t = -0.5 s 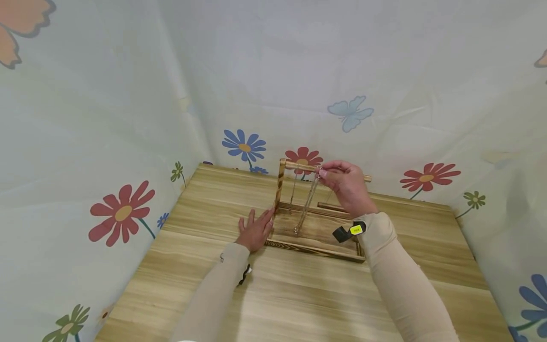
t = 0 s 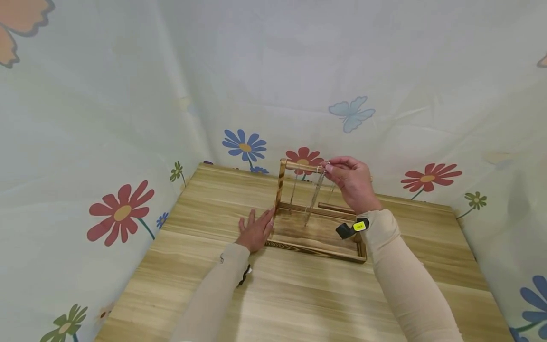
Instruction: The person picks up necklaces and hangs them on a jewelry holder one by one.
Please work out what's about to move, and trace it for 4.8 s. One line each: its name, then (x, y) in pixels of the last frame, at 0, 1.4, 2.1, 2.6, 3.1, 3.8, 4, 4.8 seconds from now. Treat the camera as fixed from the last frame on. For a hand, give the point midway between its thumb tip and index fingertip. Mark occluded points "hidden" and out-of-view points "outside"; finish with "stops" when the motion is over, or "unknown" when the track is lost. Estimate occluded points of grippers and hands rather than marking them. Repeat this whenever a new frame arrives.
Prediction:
thin chain necklace with pendant: (315, 196) (342, 197) (358, 193) (368, 193) (365, 195) (354, 199) (352, 199) hidden
right hand: (321, 163) (351, 163) (367, 161) (379, 161) (375, 164) (361, 170) (357, 171) unknown

